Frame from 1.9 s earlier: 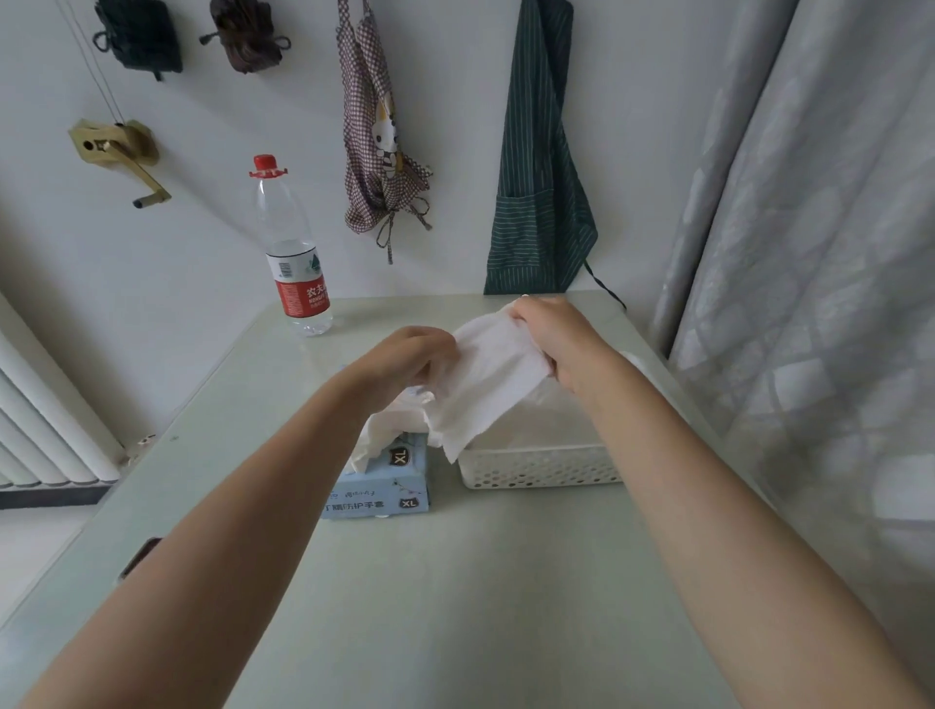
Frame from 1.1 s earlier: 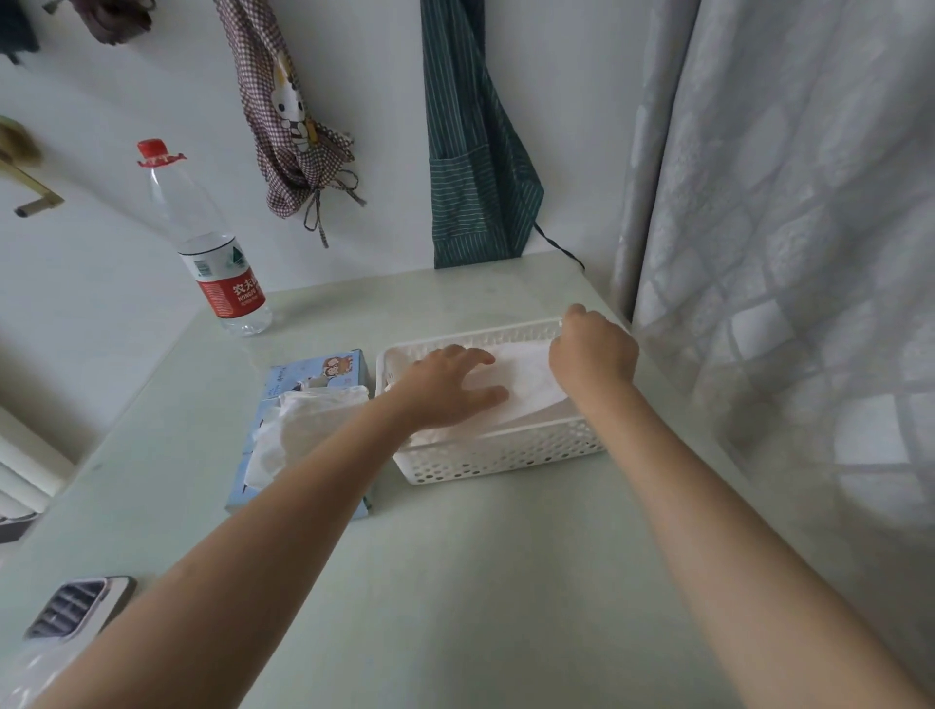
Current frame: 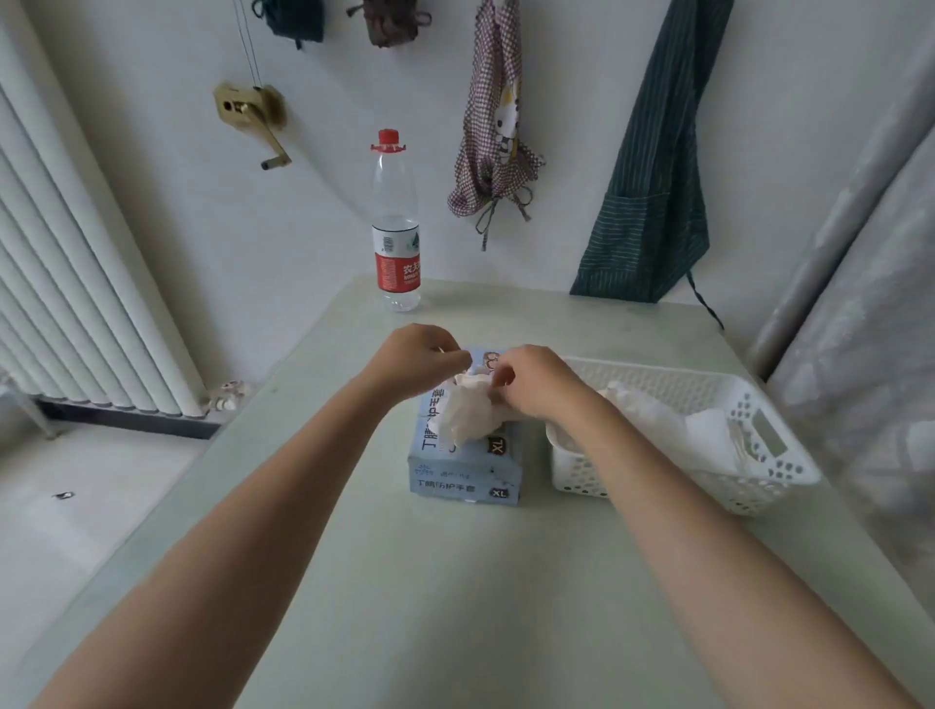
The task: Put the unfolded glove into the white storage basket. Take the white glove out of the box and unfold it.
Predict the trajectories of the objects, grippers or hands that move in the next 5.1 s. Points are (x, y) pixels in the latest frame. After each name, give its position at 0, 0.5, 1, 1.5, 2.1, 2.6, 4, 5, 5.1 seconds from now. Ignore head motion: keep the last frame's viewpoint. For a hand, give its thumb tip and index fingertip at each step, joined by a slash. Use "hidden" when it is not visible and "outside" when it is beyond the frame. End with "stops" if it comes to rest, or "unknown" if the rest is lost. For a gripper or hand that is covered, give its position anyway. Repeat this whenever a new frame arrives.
white disposable glove: (469, 406) (474, 356) (509, 337) (494, 344) (540, 375) (557, 390) (711, 424) (697, 431) (697, 431)
left hand: (468, 356)/(462, 364) (462, 396)/(454, 383) (486, 329)/(484, 280) (480, 283)/(478, 294) (521, 381)/(527, 353) (566, 329)/(565, 334) (676, 452)/(657, 403) (502, 366)/(485, 350) (480, 369)/(467, 360)
right hand: (495, 386)/(494, 388) (519, 306)/(509, 307) (536, 301)/(535, 288) (540, 272)/(528, 297) (584, 295)/(574, 287) (553, 314)/(562, 327) (767, 404)/(758, 383) (526, 367)/(521, 369) (513, 367)/(508, 372)

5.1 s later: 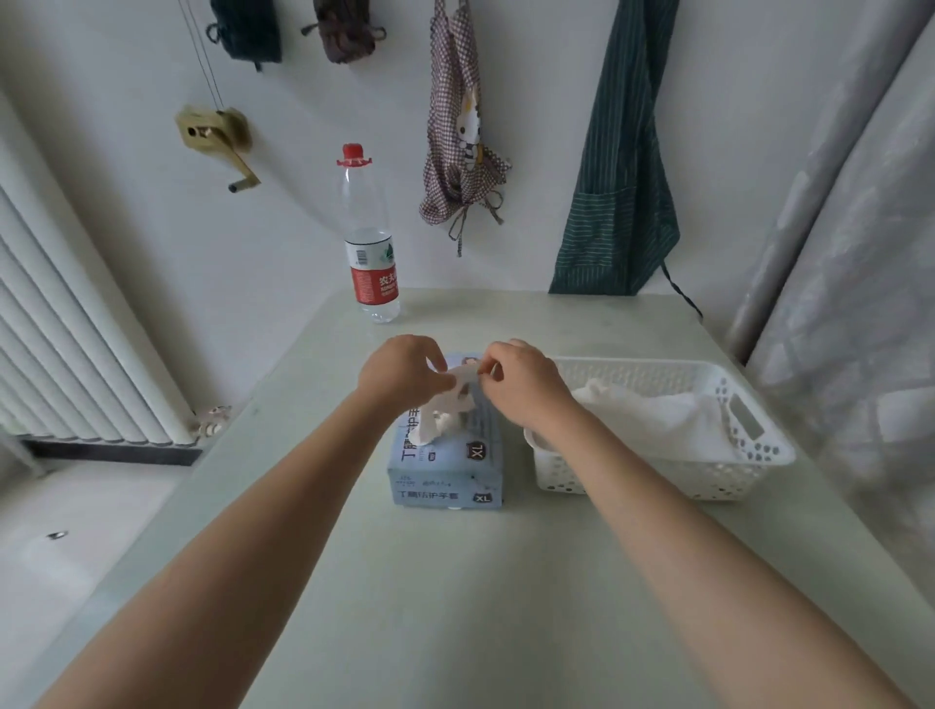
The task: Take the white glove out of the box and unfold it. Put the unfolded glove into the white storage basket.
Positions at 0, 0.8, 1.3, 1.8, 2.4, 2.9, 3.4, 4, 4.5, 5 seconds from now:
white disposable glove: (446, 401) (432, 362) (462, 355) (508, 396) (512, 377) (510, 372) (594, 404) (683, 425) (628, 427) (628, 427)
left hand: (456, 375)/(443, 368) (413, 321)/(432, 327) (441, 338)/(443, 343) (482, 328)/(493, 337) (503, 353)/(492, 358) (474, 338)/(473, 331) (558, 370)/(549, 356) (642, 452)/(613, 414) (581, 365)/(579, 367) (427, 399)/(431, 399)
right hand: (488, 372)/(484, 376) (463, 344)/(462, 322) (503, 305)/(500, 329) (498, 310)/(509, 314) (556, 253)/(567, 280) (572, 265)/(602, 295) (663, 352)/(665, 368) (739, 400)/(719, 372) (686, 361)/(688, 342) (467, 414)/(443, 413)

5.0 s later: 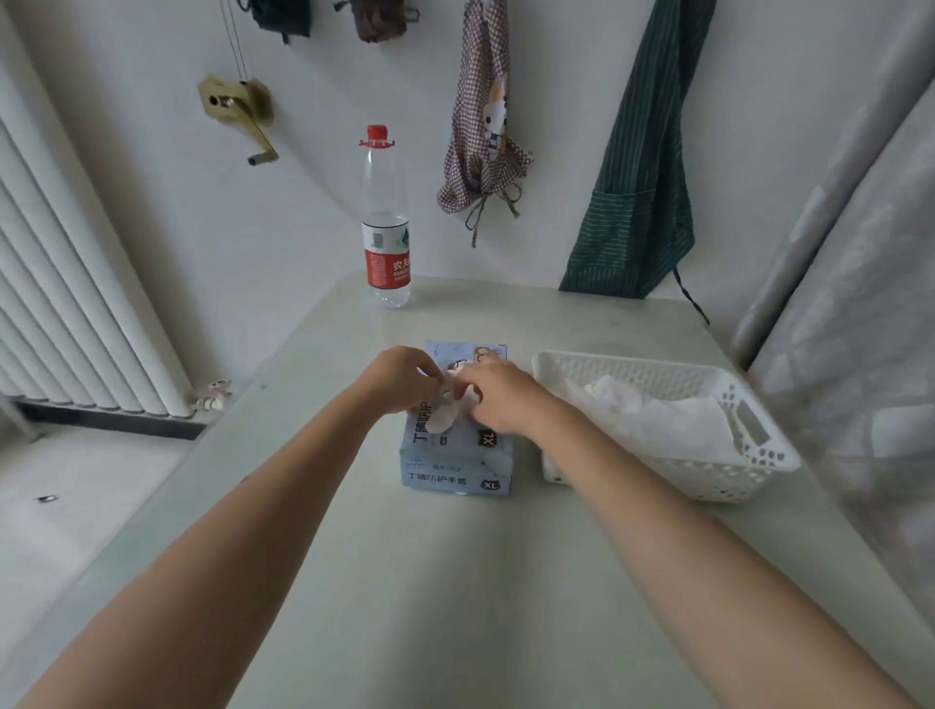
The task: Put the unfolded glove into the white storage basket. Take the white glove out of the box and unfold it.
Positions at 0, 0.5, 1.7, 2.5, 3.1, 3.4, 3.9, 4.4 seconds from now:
white disposable glove: (450, 405) (452, 392) (452, 375) (515, 343) (606, 364) (628, 406) (656, 422) (668, 421)
left hand: (440, 384)/(443, 384) (424, 378)/(454, 375) (424, 307)/(431, 314) (502, 316)/(509, 308) (568, 313)/(559, 328) (570, 352)/(592, 353) (648, 439)/(633, 395) (446, 359)/(450, 361)
right hand: (478, 402)/(454, 399) (468, 365)/(463, 372) (478, 392)/(484, 366) (521, 242)/(565, 269) (677, 320)/(681, 337) (706, 371)/(712, 389) (714, 380)/(725, 370) (520, 359)/(512, 357)

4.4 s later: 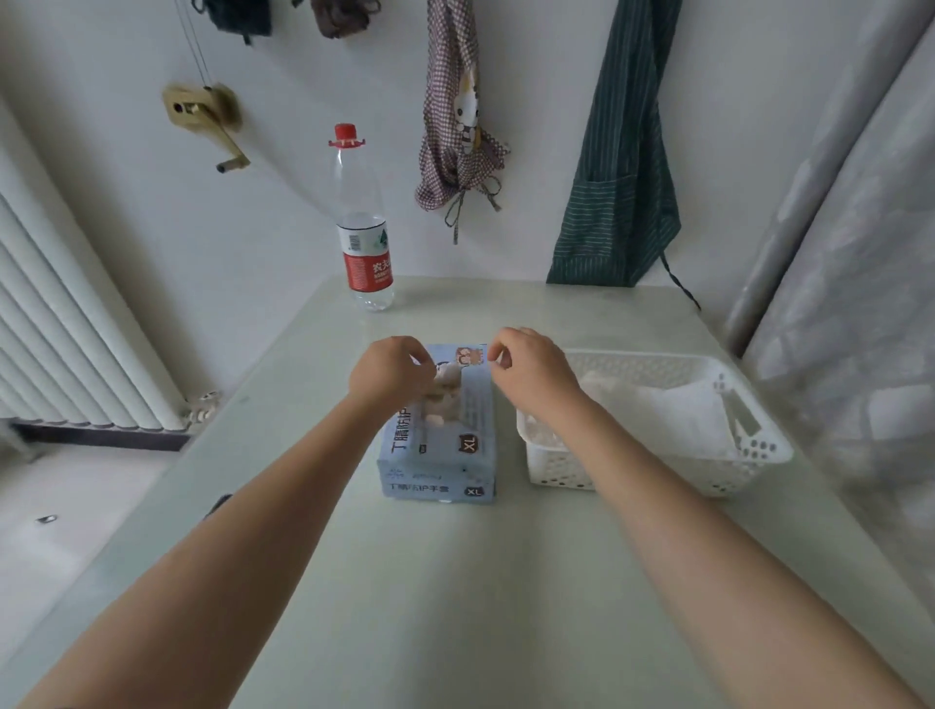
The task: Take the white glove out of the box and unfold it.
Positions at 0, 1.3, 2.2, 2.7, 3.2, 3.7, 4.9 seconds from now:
white disposable glove: (443, 396) (443, 374) (432, 401) (432, 385) (442, 356) (465, 344) (500, 393)
blue glove box: (440, 434) (452, 436) (430, 452) (430, 452) (448, 449) stops
left hand: (426, 363)/(431, 365) (444, 414)/(448, 382) (431, 392)/(426, 402) (441, 416)/(429, 397) (442, 427)/(434, 379) (479, 389)/(478, 317) (455, 318)/(483, 320)
right hand: (501, 359)/(493, 358) (464, 301)/(462, 311) (442, 351)/(467, 352) (451, 349)/(451, 349) (478, 280)/(469, 281) (489, 279)/(485, 290) (484, 361)/(472, 315)

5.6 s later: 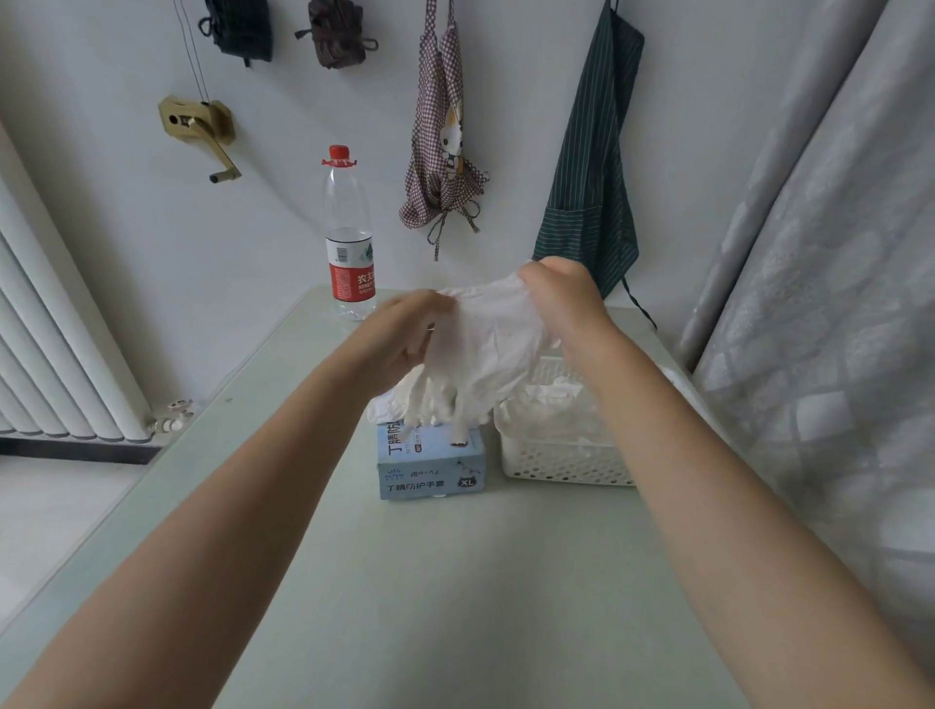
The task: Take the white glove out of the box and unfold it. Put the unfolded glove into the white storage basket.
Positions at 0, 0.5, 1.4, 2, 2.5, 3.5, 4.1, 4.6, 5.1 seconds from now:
white disposable glove: (482, 348) (558, 393) (598, 410) stops
white disposable glove: (405, 402) (405, 402) (405, 402) (419, 389) (411, 404) (415, 352) (463, 356) (472, 345) (480, 366)
left hand: (455, 309)/(451, 317) (518, 352)/(510, 350) (555, 349)/(558, 354) (444, 412)/(421, 376) (416, 441)/(410, 400) (419, 374)/(411, 364) (446, 337)/(452, 340) (411, 323)/(428, 322) (467, 298)/(460, 315)
right hand: (528, 275)/(537, 283) (606, 349)/(618, 360) (627, 362)/(632, 355) (451, 381)/(442, 384) (441, 420)/(443, 420) (445, 315)/(452, 319) (473, 348)/(462, 354) (488, 310)/(482, 319) (505, 262)/(525, 291)

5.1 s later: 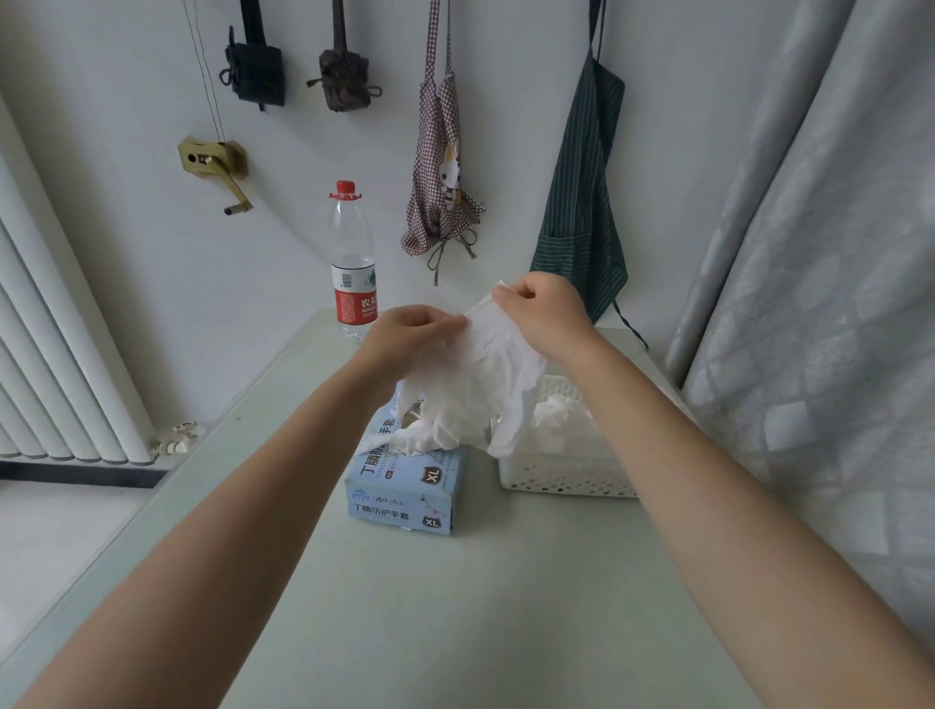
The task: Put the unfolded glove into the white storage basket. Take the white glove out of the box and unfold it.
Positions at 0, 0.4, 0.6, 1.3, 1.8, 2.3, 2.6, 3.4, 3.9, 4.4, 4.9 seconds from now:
white disposable glove: (475, 376) (484, 377) (484, 376) (552, 408) (615, 426) (519, 427) stops
white disposable glove: (409, 436) (409, 436) (409, 436) (409, 436) (409, 436) (409, 436) (411, 441) (417, 397) (426, 400) (423, 404) (425, 382)
left hand: (464, 319)/(458, 334) (460, 376)/(475, 357) (485, 348)/(493, 343) (505, 371)/(510, 365) (603, 446)/(585, 413) (507, 362)/(499, 374) (437, 391)/(432, 401) (401, 345)/(404, 344) (427, 349)/(424, 349) (415, 359)/(418, 357) (421, 314)/(429, 304)
right hand: (498, 286)/(516, 312) (505, 283)/(514, 304) (494, 269)/(499, 289) (612, 375)/(611, 383) (662, 401)/(660, 382) (550, 378)/(550, 384) (443, 439)/(451, 426) (461, 330)/(459, 337) (459, 351)/(457, 334) (478, 360)/(460, 352) (454, 324)/(457, 322)

